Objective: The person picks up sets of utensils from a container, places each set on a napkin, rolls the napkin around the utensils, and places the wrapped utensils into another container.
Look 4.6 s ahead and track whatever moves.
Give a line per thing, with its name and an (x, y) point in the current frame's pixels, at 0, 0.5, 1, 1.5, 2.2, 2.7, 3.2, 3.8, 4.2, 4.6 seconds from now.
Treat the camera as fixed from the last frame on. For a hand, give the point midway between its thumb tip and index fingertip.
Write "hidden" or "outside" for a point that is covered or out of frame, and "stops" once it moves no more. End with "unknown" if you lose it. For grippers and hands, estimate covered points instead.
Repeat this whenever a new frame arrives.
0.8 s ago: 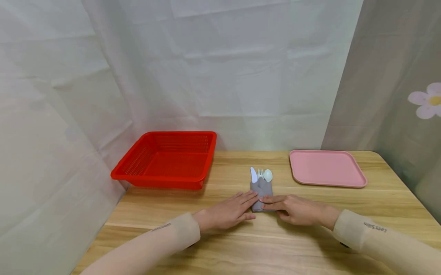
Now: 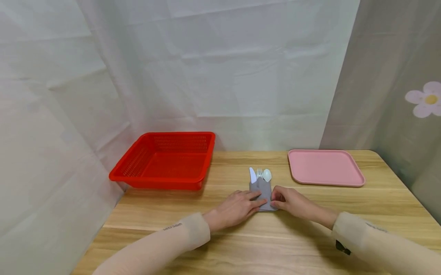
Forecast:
gray napkin bundle with white utensils: (260, 192) (260, 192) (260, 192) (260, 192) (261, 192) (261, 192) (262, 191) (261, 190) (261, 180) (260, 179)
left hand: (256, 206) (256, 206) (256, 206) (255, 197) (243, 189) (248, 196) (251, 196) (255, 192) (256, 183) (257, 180)
right hand: (265, 204) (264, 202) (265, 201) (265, 200) (265, 201) (265, 201) (264, 201) (263, 199) (266, 187) (265, 185)

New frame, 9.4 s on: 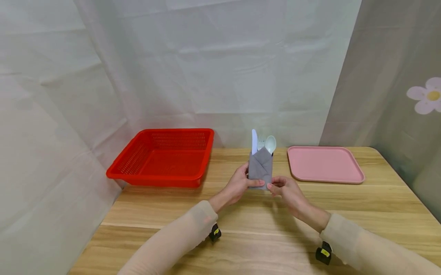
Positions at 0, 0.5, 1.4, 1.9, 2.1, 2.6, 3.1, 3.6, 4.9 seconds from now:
left hand: (256, 173) (252, 172) (250, 171) (250, 169) (251, 168) (249, 171) (249, 169) stops
right hand: (260, 185) (258, 182) (259, 181) (258, 184) (258, 185) (257, 181) (257, 177) stops

